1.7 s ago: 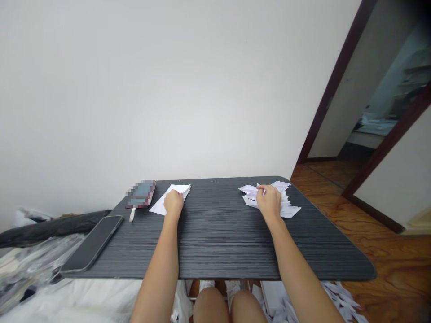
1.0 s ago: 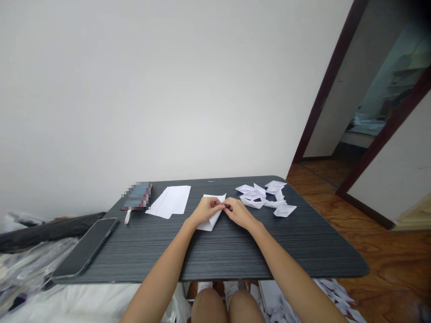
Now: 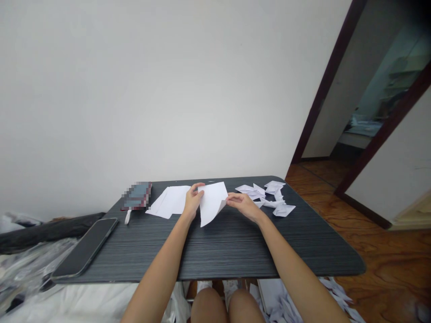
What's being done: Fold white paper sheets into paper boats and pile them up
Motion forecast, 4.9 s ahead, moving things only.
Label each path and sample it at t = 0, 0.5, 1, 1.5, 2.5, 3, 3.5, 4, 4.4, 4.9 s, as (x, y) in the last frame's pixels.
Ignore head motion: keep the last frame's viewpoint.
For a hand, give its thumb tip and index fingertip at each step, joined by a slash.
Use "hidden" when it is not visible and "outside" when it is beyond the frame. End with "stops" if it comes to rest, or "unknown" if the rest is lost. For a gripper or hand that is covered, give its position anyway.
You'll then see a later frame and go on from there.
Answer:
white paper sheet: (212, 202) (225, 198) (224, 208) (225, 210) (226, 208) (223, 204) (212, 199) (220, 202) (224, 197) (225, 201)
left hand: (204, 192)/(205, 185) (214, 200)/(218, 201) (218, 195)/(219, 195) (219, 196)/(220, 197) (218, 194)/(220, 198) (213, 190)/(215, 194) (203, 186)/(205, 190) (209, 188)/(211, 191) (216, 195)/(217, 194) (214, 196)/(216, 196)
right hand: (228, 203)/(226, 201) (236, 191)/(236, 191) (230, 194)/(229, 195) (230, 195)/(229, 196) (231, 193)/(231, 197) (227, 198)/(226, 202) (221, 214)/(223, 217) (226, 201)/(225, 203) (233, 196)/(230, 193) (235, 197)/(232, 196)

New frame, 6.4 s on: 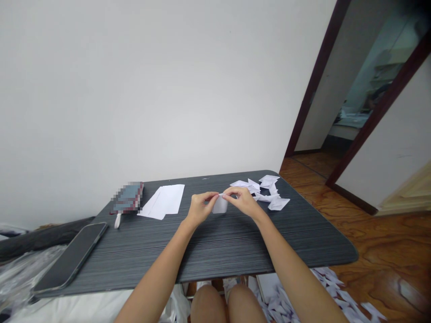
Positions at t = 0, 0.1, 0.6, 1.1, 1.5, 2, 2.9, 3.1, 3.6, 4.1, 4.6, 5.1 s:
white paper sheet: (220, 204) (220, 205) (218, 203) (223, 207) (219, 207) (213, 200) (228, 199) (224, 194) (224, 193) (226, 194) stops
left hand: (217, 197)/(220, 196) (216, 197)/(219, 196) (212, 193)/(214, 193) (216, 197)/(218, 198) (216, 196)/(217, 199) (206, 187)/(206, 198) (219, 202)/(222, 199) (216, 196)/(219, 195) (216, 195)/(218, 193) (217, 196)/(219, 192) (219, 196)/(219, 193) (220, 198)/(220, 193)
right hand: (223, 197)/(223, 199) (224, 197)/(222, 199) (222, 192)/(221, 194) (223, 193)/(221, 198) (218, 197)/(217, 204) (222, 193)/(222, 200) (229, 189)/(225, 185) (228, 190)/(222, 188) (227, 190)/(228, 192) (228, 189)/(230, 192) (227, 191)/(232, 193) (226, 192)/(231, 192)

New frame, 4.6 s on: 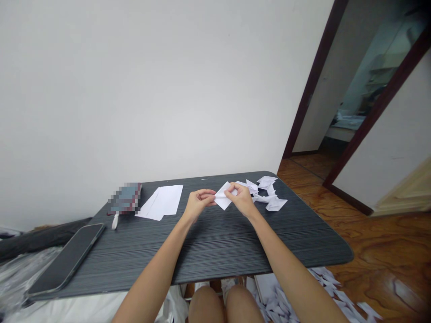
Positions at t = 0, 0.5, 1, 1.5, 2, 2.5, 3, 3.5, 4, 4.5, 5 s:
white paper sheet: (224, 196) (224, 197) (223, 199) (222, 195) (223, 205) (222, 205) (224, 205) (225, 206) (223, 208) (220, 211) (219, 199)
left hand: (217, 197)/(217, 194) (218, 199)/(218, 193) (218, 200)/(220, 194) (216, 204)/(221, 195) (216, 200)/(214, 210) (213, 195)/(215, 207) (215, 195)/(215, 205) (219, 198)/(217, 208) (219, 202)/(217, 211) (219, 203)/(218, 212) (217, 197)/(222, 194)
right hand: (225, 192)/(230, 194) (224, 193)/(229, 193) (223, 194)/(221, 191) (225, 194)/(223, 194) (220, 203)/(219, 207) (223, 202)/(214, 199) (225, 201)/(219, 203) (223, 200)/(218, 204) (219, 201)/(217, 203) (219, 203)/(216, 207) (218, 195)/(217, 195)

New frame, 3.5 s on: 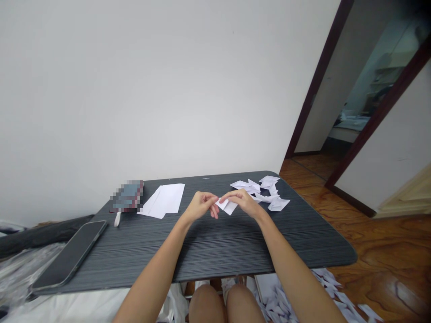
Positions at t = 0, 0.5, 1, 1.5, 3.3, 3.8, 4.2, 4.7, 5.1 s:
white paper sheet: (227, 205) (225, 207) (222, 210) (221, 199) (220, 207) (220, 204) (220, 204) stops
left hand: (222, 197)/(220, 207) (221, 201)/(219, 210) (221, 202)/(220, 211) (220, 196)/(224, 193) unknown
right hand: (226, 199)/(220, 203) (222, 200)/(219, 202) (221, 202)/(218, 206) (221, 194)/(219, 194) (223, 202)/(221, 204) (220, 210)/(216, 207) (222, 205)/(221, 206) (226, 203)/(224, 206) (229, 203)/(222, 203)

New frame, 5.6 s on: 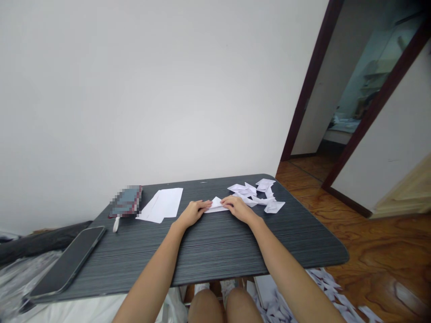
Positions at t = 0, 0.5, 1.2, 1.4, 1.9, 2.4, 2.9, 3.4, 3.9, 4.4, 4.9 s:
white paper sheet: (216, 205) (216, 206) (214, 205) (214, 205) (214, 205) (211, 211) (207, 206) (211, 206) (212, 206) (211, 203) (213, 202)
left hand: (209, 208)/(215, 205) (211, 206)/(211, 209) (207, 207)/(216, 208) (210, 209)/(216, 210) (204, 205)/(206, 204) (196, 206)/(204, 200) (193, 202)/(199, 199) (209, 208)/(207, 201) (208, 209)/(210, 210) (202, 205)/(205, 201) (209, 210)/(218, 209)
right hand: (225, 205)/(220, 206) (224, 203)/(223, 207) (224, 205)/(216, 207) (220, 209)/(214, 211) (228, 207)/(225, 209) (218, 205)/(215, 201) (216, 207)/(216, 213) (215, 208)/(216, 204) (220, 206)/(217, 209) (220, 202)/(217, 202) (220, 206)/(214, 208)

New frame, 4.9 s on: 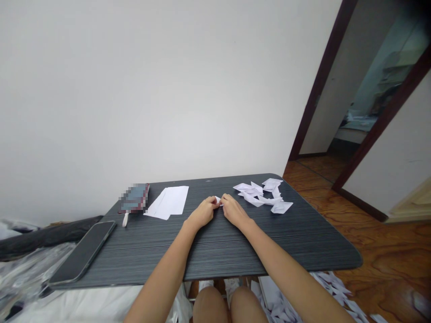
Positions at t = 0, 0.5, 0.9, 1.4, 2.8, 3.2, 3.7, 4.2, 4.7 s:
left hand: (214, 208)/(223, 208) (207, 207)/(206, 210) (207, 204)/(208, 201) (205, 194)/(209, 199) (207, 198)/(208, 197) (208, 198)/(208, 199) (209, 205)/(210, 210) (211, 214)/(209, 210) (215, 212)/(210, 212)
right hand: (225, 205)/(219, 207) (230, 203)/(228, 204) (220, 203)/(221, 201) (220, 200)/(219, 200) (229, 199)/(226, 196) (227, 193)/(229, 194) (229, 202)/(227, 204) (233, 211)/(227, 208) (234, 213)/(228, 208)

